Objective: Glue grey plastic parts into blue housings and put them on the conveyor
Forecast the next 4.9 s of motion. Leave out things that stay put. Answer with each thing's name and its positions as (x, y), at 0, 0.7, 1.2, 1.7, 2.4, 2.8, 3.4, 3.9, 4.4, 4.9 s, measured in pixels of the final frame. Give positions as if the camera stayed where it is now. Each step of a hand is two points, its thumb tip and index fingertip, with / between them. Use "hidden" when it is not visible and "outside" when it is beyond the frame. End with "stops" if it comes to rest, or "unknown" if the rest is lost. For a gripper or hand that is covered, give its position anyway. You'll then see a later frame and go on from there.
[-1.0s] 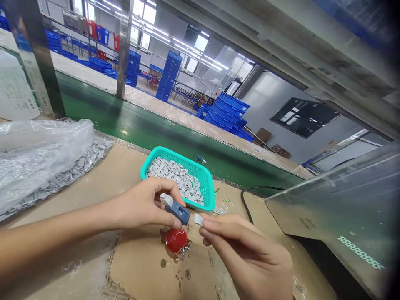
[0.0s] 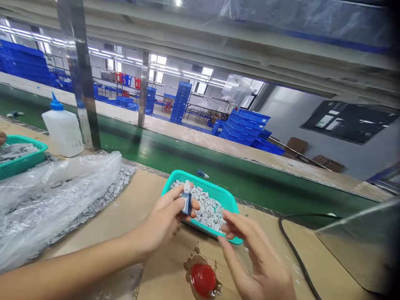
blue housing with grey tip: (187, 200) (192, 208) (145, 181) (107, 159) (107, 159) (107, 159) (107, 159) (107, 159) (107, 159) hidden
blue housing with grey tip: (202, 174) (202, 174) (202, 174) (167, 154) (194, 199) (198, 214) (199, 217) (194, 211) (195, 210) (200, 209)
small grey plastic part: hidden hidden (213, 209) (249, 231) (231, 266) (225, 273) (209, 278) (207, 277) (214, 270) (214, 270)
left hand: (188, 196)/(197, 188) (191, 210)/(201, 197) (164, 158)/(163, 152) (173, 157)/(172, 154) (204, 203)/(202, 195) (205, 225)/(209, 214) (209, 225)/(202, 225) (209, 218)/(201, 216) (202, 214)/(205, 206) (204, 210)/(209, 202)
right hand: (223, 235)/(219, 212) (216, 214)/(204, 211) (220, 210)/(211, 211) (245, 233)/(245, 230) (228, 271)/(227, 260) (226, 279)/(218, 264) (220, 285)/(209, 286) (216, 287)/(205, 287) (224, 284)/(212, 282) (226, 283)/(213, 281)

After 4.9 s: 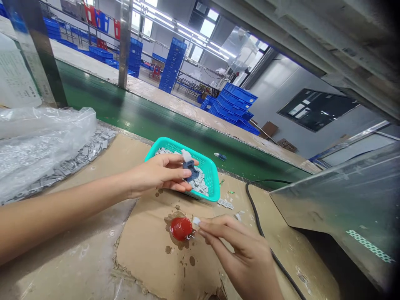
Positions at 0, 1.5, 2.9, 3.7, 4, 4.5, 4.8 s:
blue housing with grey tip: (190, 167) (199, 189) (148, 119) (145, 116) stops
blue housing with grey tip: (220, 156) (220, 156) (220, 156) (220, 156) (181, 123) (187, 116) (175, 152)
small grey plastic part: (196, 221) (206, 188) hidden hidden hidden hidden hidden
small grey plastic part: hidden hidden (201, 170) (226, 197) stops
left hand: (193, 171)/(198, 165) (200, 195)/(192, 190) (151, 120)/(151, 123) (160, 131)/(163, 126) (164, 133)/(163, 132) (168, 142)/(167, 140) (179, 163)/(177, 150)
right hand: (205, 230)/(194, 229) (210, 195)/(207, 192) (206, 171)/(199, 172) (226, 195)/(221, 194) (227, 198)/(217, 192) (232, 200)/(216, 186) (234, 201)/(226, 199)

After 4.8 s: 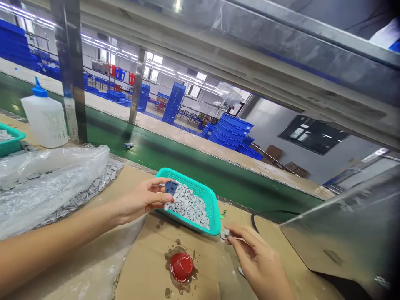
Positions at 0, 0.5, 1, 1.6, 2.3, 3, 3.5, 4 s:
blue housing with grey tip: (170, 190) (172, 211) (170, 214) (170, 215) (171, 220) (175, 235) (176, 229) (188, 190)
small grey plastic part: (225, 233) (198, 262) (191, 263) (187, 265) (196, 255) (188, 239) (183, 232) hidden
left hand: (175, 197)/(175, 183) (177, 206)/(181, 195) (177, 207)/(179, 199) (178, 218)/(180, 207) (180, 227)/(179, 222) (180, 247)/(180, 241) (187, 245)/(181, 237) (168, 188)/(177, 188)
right hand: (231, 236)/(224, 234) (205, 266)/(196, 264) (200, 269)/(193, 270) (199, 276)/(187, 274) (207, 265)/(197, 266) (197, 247)/(190, 244) (191, 246)/(182, 238) (197, 223)/(192, 210)

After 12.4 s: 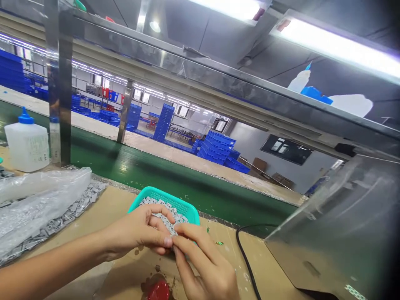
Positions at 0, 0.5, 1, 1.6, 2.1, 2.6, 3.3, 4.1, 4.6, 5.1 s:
small grey plastic part: (173, 236) (174, 253) (188, 246) (190, 241) (178, 221) (178, 222) (179, 221) (180, 219) (179, 222) (173, 269)
left hand: (175, 244)/(172, 227) (154, 245)/(167, 225) (134, 224)/(140, 231) (141, 213)/(154, 208) (162, 219)/(166, 216) (160, 210)/(173, 208) (155, 206)/(170, 202) (154, 212)/(166, 210) (161, 205)/(167, 207) (158, 209)/(162, 215)
right hand: (181, 248)/(168, 245) (183, 258)/(177, 263) (190, 248)/(188, 248) (190, 241)/(189, 241) (179, 223)/(177, 223) (179, 225)/(176, 223) (180, 223)/(177, 221) (180, 224)/(179, 218) (180, 224)/(177, 220) (182, 271)/(176, 269)

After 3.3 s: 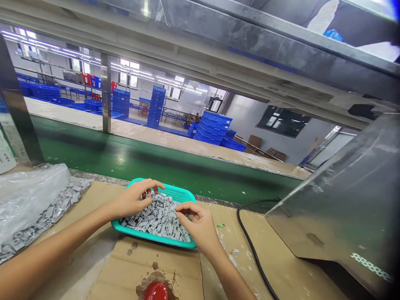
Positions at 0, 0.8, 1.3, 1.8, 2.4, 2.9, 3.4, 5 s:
blue housing with grey tip: hidden (266, 197) (266, 197) (266, 197) (266, 197) (266, 197) (266, 197) (210, 171)
small grey plastic part: (176, 211) (178, 209) (176, 212) (170, 269) (161, 295) (162, 295) (162, 299) hidden
left hand: (148, 198)/(164, 192) (149, 204)/(162, 200) (155, 196)/(162, 197) (152, 201)/(157, 206) (154, 211)/(158, 208) (154, 202)/(160, 202) (156, 204)/(161, 203) (207, 177)/(206, 176)
right hand: (178, 214)/(174, 211) (177, 214)/(176, 207) (177, 215)/(174, 210) (182, 270)/(173, 270) outside outside outside unknown

